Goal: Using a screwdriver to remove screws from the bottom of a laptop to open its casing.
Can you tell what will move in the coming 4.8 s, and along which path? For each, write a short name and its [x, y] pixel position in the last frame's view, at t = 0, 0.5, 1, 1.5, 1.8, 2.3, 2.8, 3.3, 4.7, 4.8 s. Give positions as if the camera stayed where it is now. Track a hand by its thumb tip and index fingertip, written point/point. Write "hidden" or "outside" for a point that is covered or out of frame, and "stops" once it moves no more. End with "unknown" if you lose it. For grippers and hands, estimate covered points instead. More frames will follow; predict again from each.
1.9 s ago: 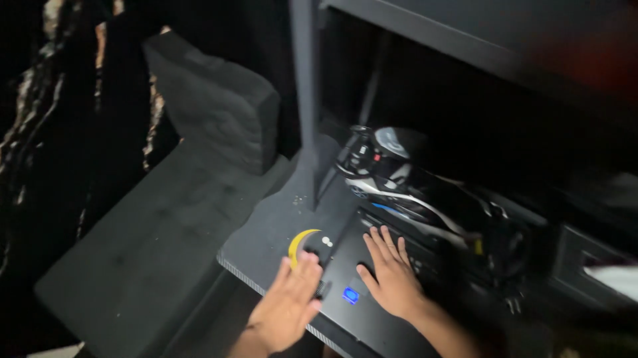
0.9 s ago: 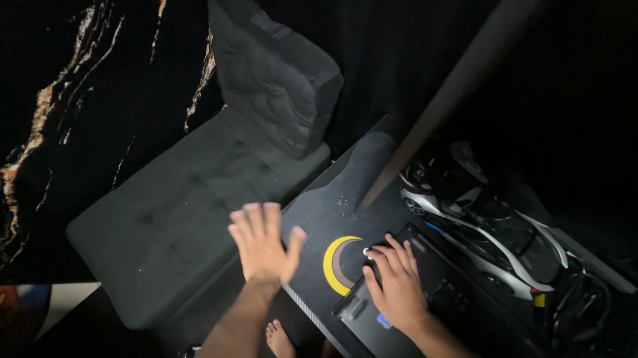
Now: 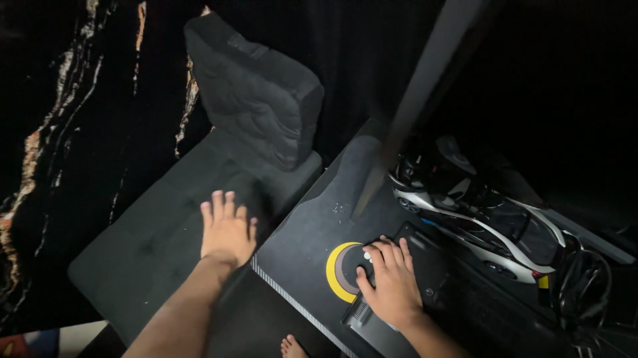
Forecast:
bunch of tiny screws: [338, 209] [338, 209] hidden hidden hidden hidden hidden [348, 259] hidden hidden
left hand: [250, 230]/[240, 200] [336, 228]/[329, 205] [331, 217]/[338, 213] [326, 218]/[338, 205] [324, 225]/[337, 217] [328, 229]/[337, 221] [342, 252]/[350, 251] [339, 256]/[347, 251] outside outside
right hand: [359, 269]/[366, 247] [359, 270]/[366, 247] [357, 271]/[365, 248] [357, 271]/[364, 248] [357, 271]/[364, 248] [358, 271]/[365, 247] [356, 273]/[364, 251] [360, 277]/[366, 263] unknown

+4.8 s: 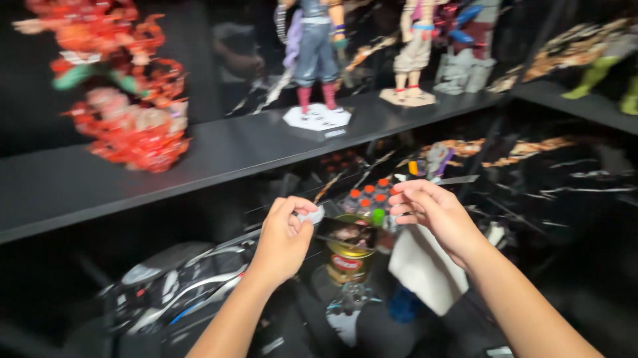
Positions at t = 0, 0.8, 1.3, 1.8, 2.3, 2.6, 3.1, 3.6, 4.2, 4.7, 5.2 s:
small screwdriver with purple and red handle: hidden hidden hidden hidden hidden hidden hidden [434, 141] [410, 160] [398, 166] [383, 176]
smartphone with lit screen: [346, 234] [346, 234] [346, 234] [346, 234] [346, 234] [346, 234] [363, 237] stops
left hand: [307, 223]/[312, 212] [449, 133]/[459, 129] [444, 130]/[459, 128] [439, 125]/[446, 128] [410, 130]/[416, 136] [397, 133]/[401, 140] [377, 192]/[377, 172] [357, 218]/[360, 189] [347, 231]/[352, 200] [351, 233]/[349, 202] [351, 236]/[351, 208]
right hand: [409, 191]/[394, 190] [527, 139]/[513, 141] [512, 136]/[501, 139] [497, 122]/[489, 125] [423, 141]/[423, 136] [427, 144]/[429, 140] [452, 123]/[455, 118] [438, 142]/[441, 131] [414, 161]/[411, 156] [400, 168]/[399, 161] [388, 175]/[386, 168]

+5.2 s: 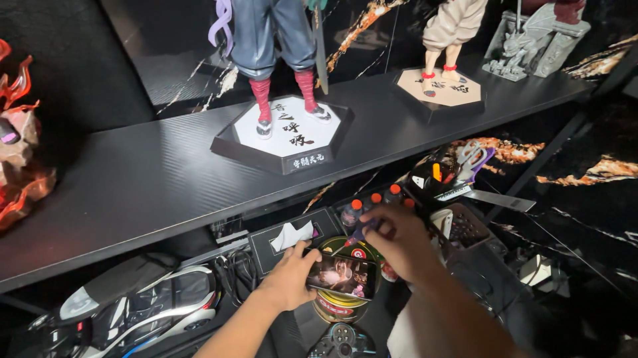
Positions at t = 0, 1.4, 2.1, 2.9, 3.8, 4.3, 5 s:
small screwdriver with purple and red handle: [361, 233] [363, 236] [242, 290] outside outside outside outside
smartphone with lit screen: [342, 274] [346, 278] [337, 294] stops
left hand: [314, 295]/[319, 255] [326, 305]/[327, 244] [234, 306]/[238, 306] outside unknown
right hand: [367, 232]/[366, 221] [375, 231]/[374, 219] [260, 273]/[259, 266] outside outside outside outside

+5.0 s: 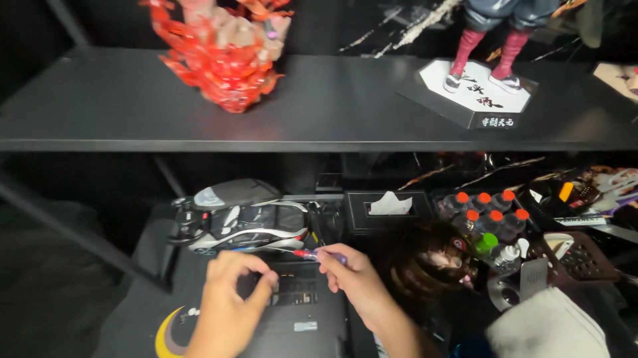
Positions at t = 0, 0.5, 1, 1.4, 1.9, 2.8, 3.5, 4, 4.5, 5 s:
small screwdriver with purple and red handle: [309, 255] [320, 237] [329, 230] [321, 228] [244, 258] [111, 334] [242, 262] [259, 265] [212, 301] [206, 313]
left hand: [272, 279]/[266, 270] [283, 254]/[283, 248] [285, 255]/[282, 241] [270, 253]/[266, 242] [178, 300]/[179, 292] outside [153, 323]/[158, 327] [159, 340]/[164, 341] [178, 352]/[166, 333] outside/[170, 333]
right hand: [322, 256]/[316, 259] [332, 228]/[323, 233] [342, 222]/[331, 227] [333, 219]/[324, 226] [256, 248]/[250, 252] [121, 317]/[113, 322] [254, 252]/[252, 264] [269, 255]/[265, 259] [218, 303]/[215, 297] [208, 314]/[212, 306]

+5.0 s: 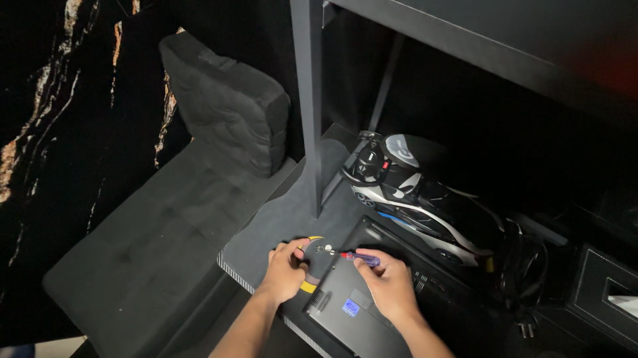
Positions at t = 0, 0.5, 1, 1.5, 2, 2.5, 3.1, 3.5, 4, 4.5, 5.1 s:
small screwdriver with purple and red handle: [353, 257] [355, 256] [363, 251] [359, 241] [362, 247] [364, 247] [398, 253] [410, 252] stops
left hand: [302, 267]/[309, 244] [303, 262]/[309, 244] [299, 253]/[304, 242] [307, 255]/[320, 232] [312, 250]/[318, 240] [311, 250]/[318, 244] [341, 251]/[344, 246] [356, 252]/[357, 249] [356, 251]/[356, 246] [356, 251]/[356, 247] [356, 256]/[353, 255]
right hand: [357, 260]/[359, 254] [358, 260]/[361, 252] [374, 256]/[368, 248] [384, 241]/[372, 238] [384, 245]/[375, 245] [382, 252]/[374, 242] [424, 256]/[410, 253] [435, 257]/[419, 249] [432, 253]/[418, 244] [432, 252]/[419, 243] [423, 260]/[415, 249]

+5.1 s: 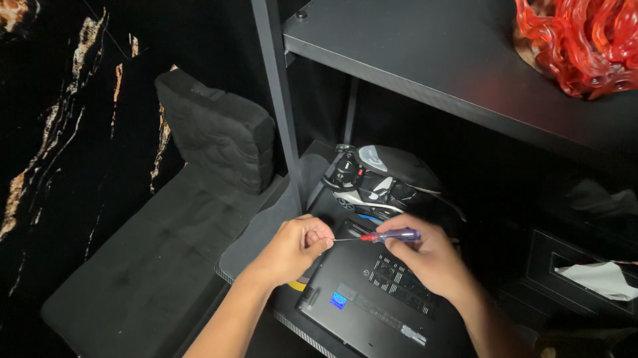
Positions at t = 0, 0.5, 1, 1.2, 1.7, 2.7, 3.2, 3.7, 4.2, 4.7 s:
small screwdriver with purple and red handle: [376, 237] [378, 242] [383, 241] [392, 236] [386, 216] [358, 205] [356, 207] [353, 208] hidden hidden
left hand: [330, 243]/[329, 243] [333, 242]/[336, 237] [316, 239]/[319, 234] [305, 241]/[310, 237] [304, 245]/[305, 242] [344, 237]/[340, 225] [344, 238]/[339, 227] [344, 239]/[339, 228] [341, 235]/[337, 229] [337, 246]/[336, 227]
right hand: [386, 242]/[380, 235] [395, 246]/[382, 241] [399, 243]/[389, 240] [408, 237]/[398, 235] [398, 211]/[394, 214] [357, 198]/[363, 201] [353, 202]/[362, 206] [350, 203]/[356, 206] [337, 208]/[343, 200] [342, 208]/[347, 192]

